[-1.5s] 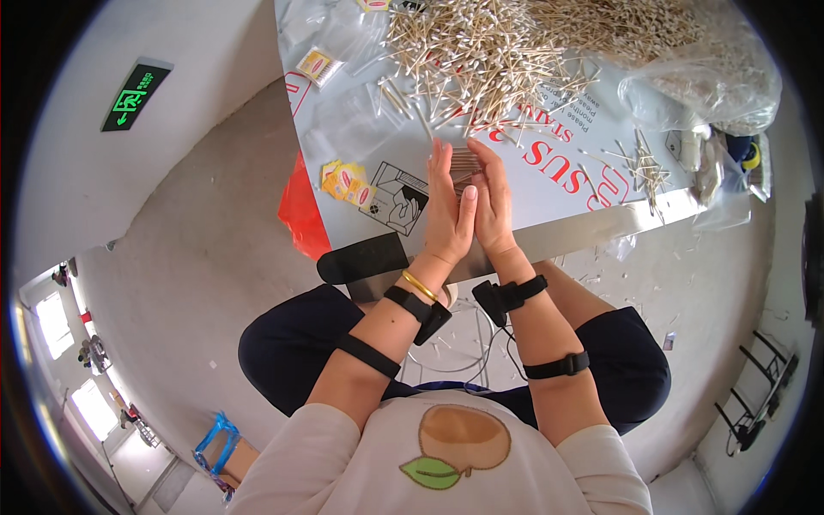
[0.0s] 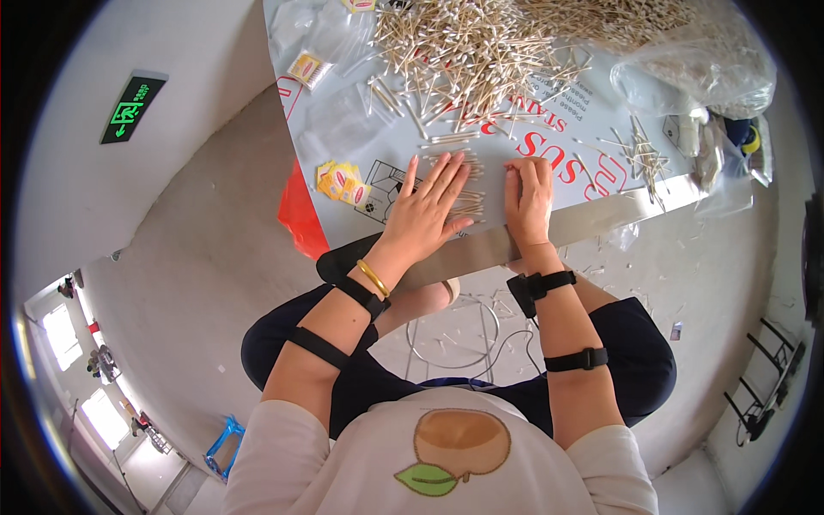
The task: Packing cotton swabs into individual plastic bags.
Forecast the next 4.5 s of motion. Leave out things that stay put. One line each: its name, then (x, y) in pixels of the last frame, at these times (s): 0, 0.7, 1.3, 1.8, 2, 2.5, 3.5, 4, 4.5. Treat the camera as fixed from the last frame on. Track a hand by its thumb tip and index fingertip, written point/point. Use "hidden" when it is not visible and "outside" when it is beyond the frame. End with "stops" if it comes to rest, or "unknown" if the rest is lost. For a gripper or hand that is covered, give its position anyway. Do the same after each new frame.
left hand: (472, 218)/(466, 163) (481, 209)/(463, 153) (475, 192)/(456, 142) (478, 196)/(458, 137) (478, 206)/(460, 149) (483, 202)/(471, 145) (424, 181)/(420, 176) (435, 241)/(434, 235) (451, 230)/(438, 218)
right hand: (511, 171)/(510, 165) (508, 169)/(507, 166) (506, 170)/(507, 167) (507, 168)/(506, 165) (507, 169)/(507, 166) (506, 168)/(506, 166) (493, 199)/(494, 191) (484, 220)/(486, 211) (477, 216)/(479, 209)

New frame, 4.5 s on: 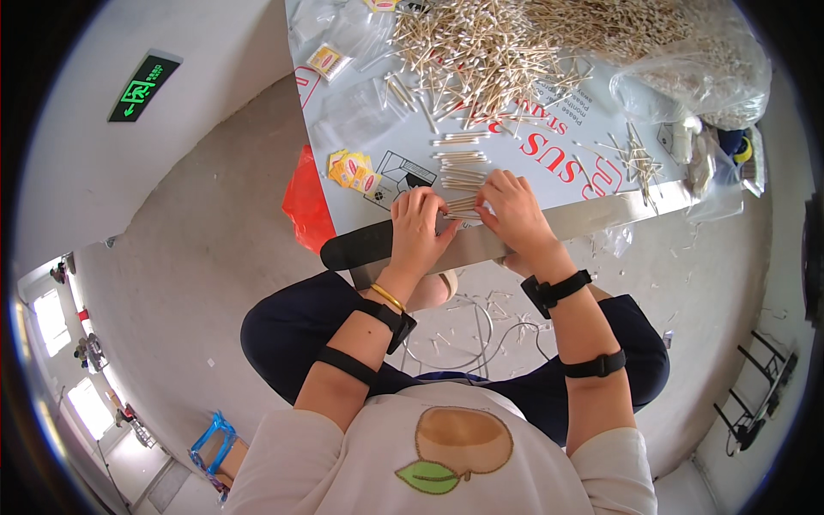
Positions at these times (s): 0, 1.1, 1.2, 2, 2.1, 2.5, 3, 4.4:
left hand: (455, 223)/(444, 211) (438, 207)/(433, 196) (437, 206)/(433, 193) (457, 179)/(432, 133) (443, 170)/(420, 127) (454, 158)/(435, 116) (442, 159)/(454, 136) (427, 194)/(437, 184)
right hand: (481, 211)/(483, 203) (473, 208)/(476, 181) (465, 211)/(470, 177) (486, 179)/(497, 138) (501, 165)/(508, 128) (491, 151)/(493, 117) (485, 153)/(472, 134) (462, 191)/(462, 184)

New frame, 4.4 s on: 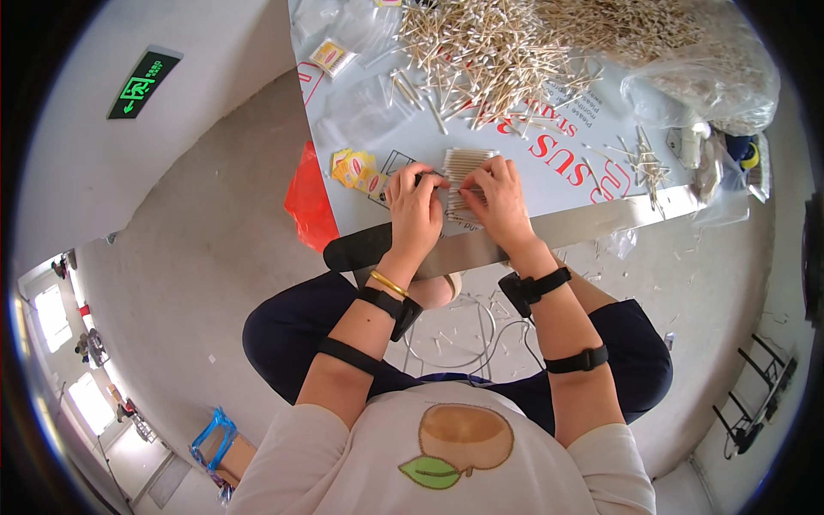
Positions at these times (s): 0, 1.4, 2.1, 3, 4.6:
left hand: (432, 195)/(442, 185) (449, 191)/(446, 184) stops
right hand: (468, 192)/(468, 184) (496, 197)/(497, 189) (494, 198)/(496, 190) (494, 195)/(497, 188) (483, 191)/(483, 152)

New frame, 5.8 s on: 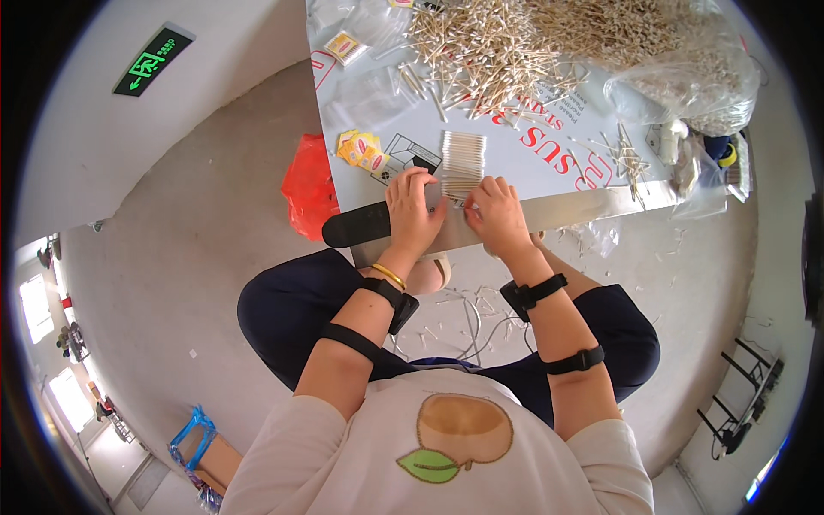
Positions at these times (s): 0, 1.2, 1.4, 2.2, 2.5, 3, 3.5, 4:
small clear plastic bag: hidden hidden hidden (364, 91) (350, 134) (381, 296) (383, 398) (341, 326)
left hand: (444, 198)/(433, 179) (474, 176)/(440, 129) (439, 154)/(427, 136) (352, 91)/(348, 91) (338, 153)/(334, 152) (395, 329)/(368, 309) (384, 428)/(367, 397) (378, 346)/(294, 356)
right hand: (470, 209)/(471, 205) (471, 194)/(483, 191) (492, 188)/(501, 190) (501, 178)/(504, 181) (438, 152)/(420, 167) (412, 271)/(436, 271) (381, 392)/(435, 382) (349, 297)/(375, 304)

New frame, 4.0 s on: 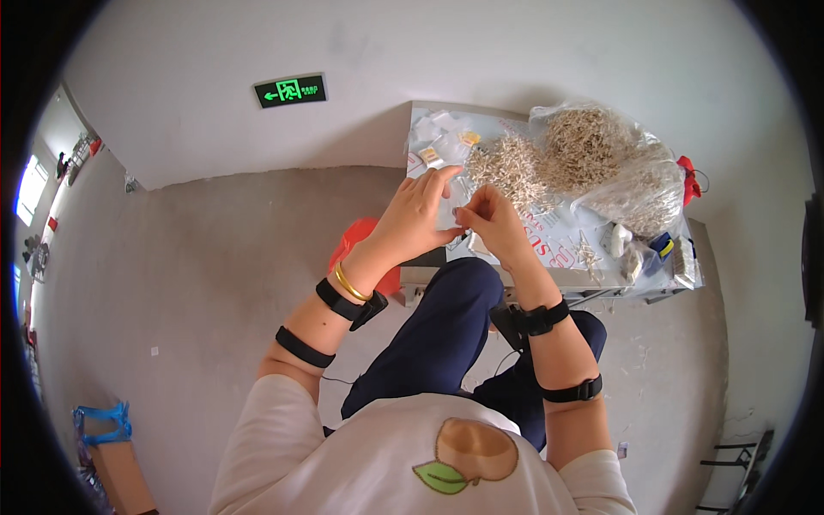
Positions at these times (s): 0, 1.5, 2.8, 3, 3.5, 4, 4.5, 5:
small clear plastic bag: (455, 210) (455, 198) (435, 212) (432, 209) (444, 215) (372, 255) (377, 264) (389, 262)
left hand: (461, 234)/(465, 176) (460, 206)/(463, 171) (432, 214)/(422, 221) (432, 219)/(419, 204) (453, 224)/(455, 190) (376, 262)/(377, 240) (379, 273)/(383, 251) (395, 274)/(400, 248)
right hand: (457, 206)/(465, 215) (462, 191)/(449, 197) (460, 205)/(451, 208) (460, 205)/(453, 209) (455, 207)/(447, 212) (470, 210)/(460, 216) (471, 211)/(461, 218) (469, 217)/(460, 225)

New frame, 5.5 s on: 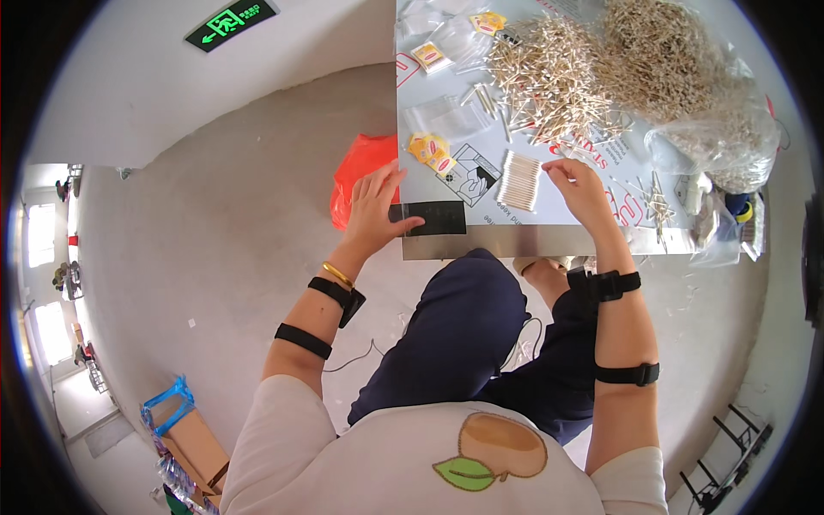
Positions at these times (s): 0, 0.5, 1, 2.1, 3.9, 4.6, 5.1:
yellow label card: hidden hidden hidden (439, 151) (449, 184) stops
left hand: (422, 222)/(406, 172) (402, 234)/(399, 200) (414, 231)/(406, 190) (440, 161)/(435, 157) (493, 223)/(509, 203) stops
right hand: (551, 170)/(545, 168) (556, 195)/(553, 191) (556, 197)/(553, 193) (555, 201)/(553, 197) (536, 227)/(531, 214) (540, 219)/(533, 200) (542, 219)/(535, 204)

